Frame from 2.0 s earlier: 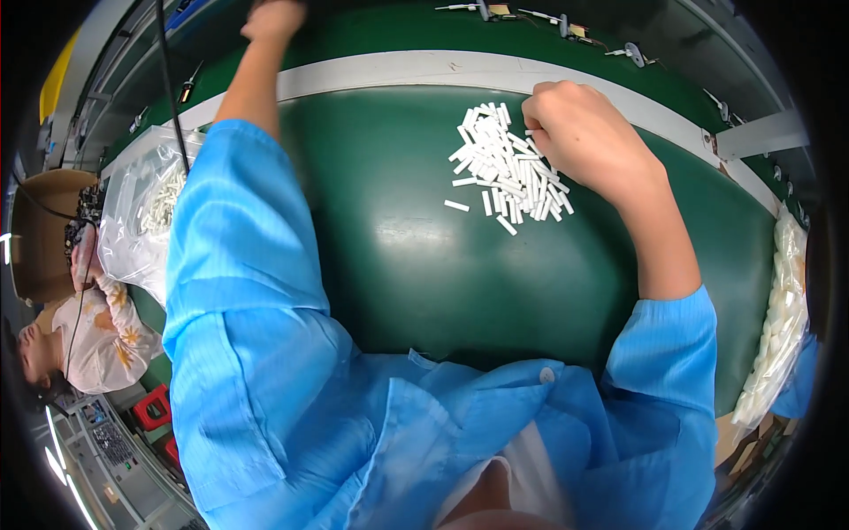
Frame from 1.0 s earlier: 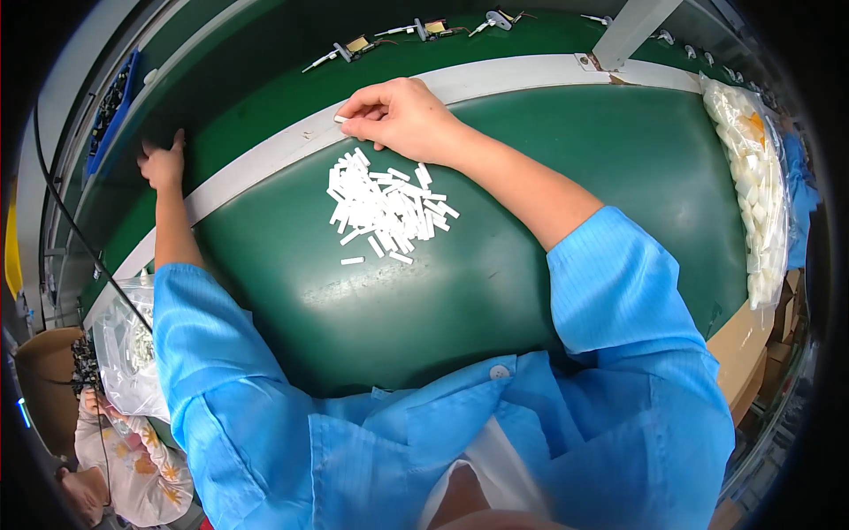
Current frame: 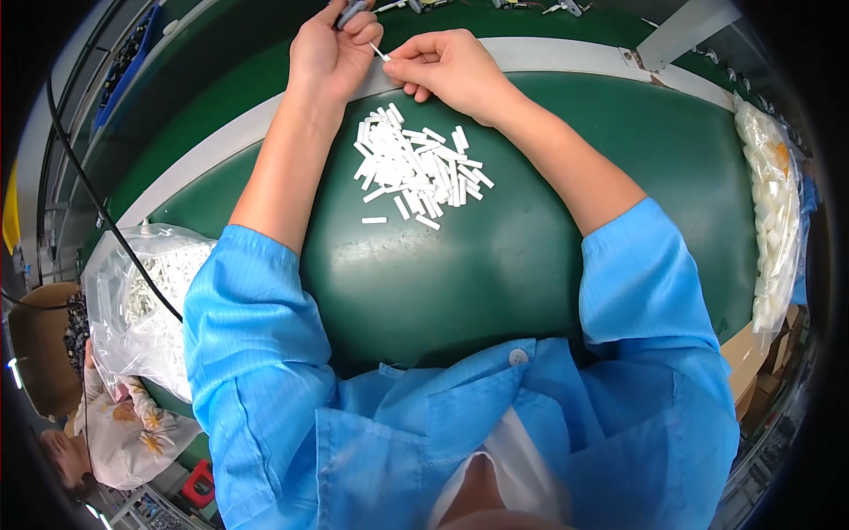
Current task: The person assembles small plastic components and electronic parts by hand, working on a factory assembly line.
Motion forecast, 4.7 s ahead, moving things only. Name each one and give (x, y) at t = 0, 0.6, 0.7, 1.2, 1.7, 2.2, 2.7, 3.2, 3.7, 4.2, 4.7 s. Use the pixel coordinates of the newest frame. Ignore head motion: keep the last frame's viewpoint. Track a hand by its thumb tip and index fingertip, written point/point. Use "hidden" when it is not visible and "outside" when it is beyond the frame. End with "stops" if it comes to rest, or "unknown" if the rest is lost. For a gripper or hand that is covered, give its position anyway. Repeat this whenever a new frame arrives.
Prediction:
small motor with shaft and yellow coil: (353, 11) (365, 21) (369, 23) outside (662, 23) stops
small white plastic sleeve: (386, 58) (399, 27) (397, 31) hidden hidden hidden hidden hidden hidden hidden hidden
left hand: outside (363, 14)/(385, 6) (367, 12)/(388, 6) outside (333, 95)/(357, 85) (390, 131)/(389, 87) (389, 132)/(384, 88) (359, 121)/(368, 94) (346, 122)/(356, 100) stops
right hand: (386, 68)/(391, 71) (406, 38)/(407, 28) (405, 42)/(408, 29) (401, 24)/(405, 32) (430, 70)/(430, 73) (389, 96)/(395, 72) (369, 96)/(375, 72) (355, 103)/(360, 82) (344, 105)/(349, 87) stops

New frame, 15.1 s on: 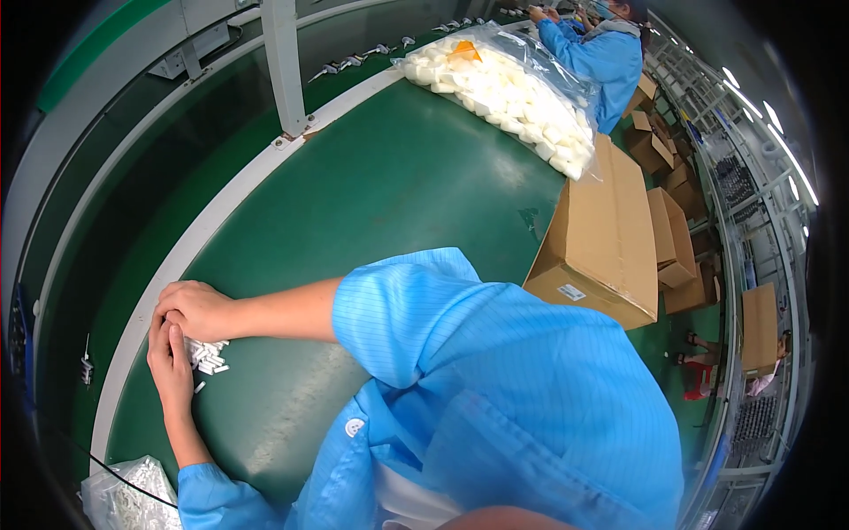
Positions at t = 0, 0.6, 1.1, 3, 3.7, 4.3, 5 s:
small motor with shaft and yellow coil: (86, 367) (86, 367) (86, 367) (86, 367) (86, 367) (86, 367) (109, 286)
left hand: (171, 326)/(175, 317) (183, 316)/(181, 305) (126, 358)/(117, 353) (171, 318)/(171, 306) (157, 315)/(160, 306) (169, 305)/(165, 300) (108, 272)/(100, 291)
right hand: (173, 315)/(164, 321) (178, 305)/(164, 303) (174, 302)/(163, 283) (176, 295)/(171, 297) (171, 310)/(166, 307) (174, 304)/(171, 294) (165, 306)/(164, 298)

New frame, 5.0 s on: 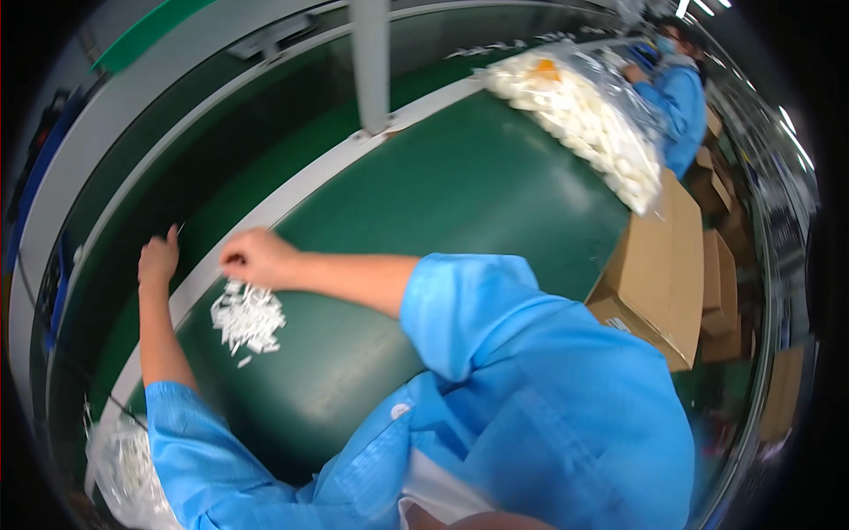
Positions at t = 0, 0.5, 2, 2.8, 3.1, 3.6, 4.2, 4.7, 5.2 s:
small motor with shaft and yellow coil: (171, 237) (182, 206) (178, 226) (196, 219) (215, 190) (237, 183) stops
small white plastic sleeve: hidden (226, 255) (209, 255) (209, 226) hidden hidden hidden hidden hidden
left hand: (174, 225)/(161, 241) (187, 225)/(176, 208) (170, 221)/(176, 215) (188, 218)/(196, 207) (211, 189)/(210, 183) (198, 244)/(208, 238) (249, 283)/(229, 250) (228, 281)/(231, 262) (225, 280)/(223, 257)
right hand: (228, 269)/(229, 262) (233, 258)/(235, 254) (215, 263)/(220, 259) (219, 232)/(221, 224) (232, 201)/(239, 198) (237, 230)/(239, 225) (237, 275)/(238, 271) (247, 270)/(245, 269) (242, 267)/(237, 263)

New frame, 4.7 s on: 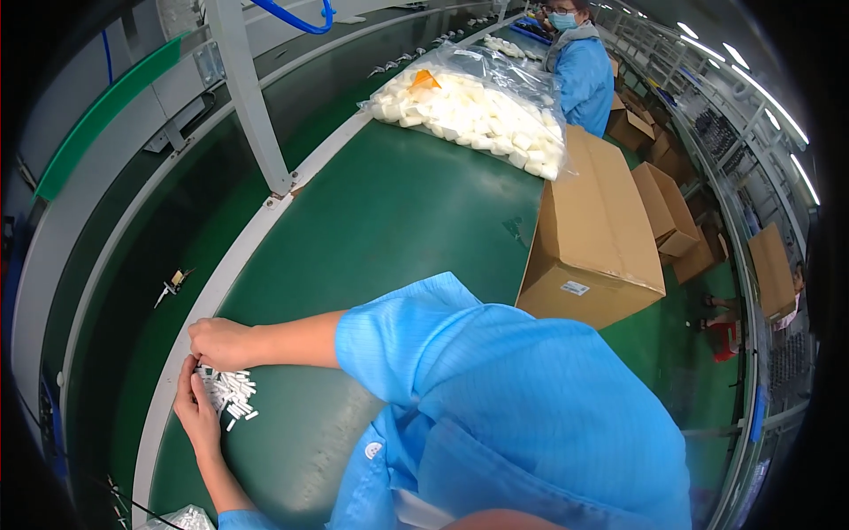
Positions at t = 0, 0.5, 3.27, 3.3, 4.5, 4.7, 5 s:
small motor with shaft and yellow coil: (114, 488) (114, 488) (114, 488) (114, 488) (130, 319) (135, 320) (139, 318)
left hand: (193, 374)/(190, 357) (191, 375)/(183, 355) (99, 391)/(91, 371) (109, 367)/(105, 356) (121, 305)/(136, 301) (127, 306)/(134, 301) (135, 308)/(139, 304)
right hand: (206, 360)/(205, 360) (201, 358)/(196, 356) (195, 331)/(196, 325) (193, 335)/(194, 328) (185, 335)/(187, 334) stops

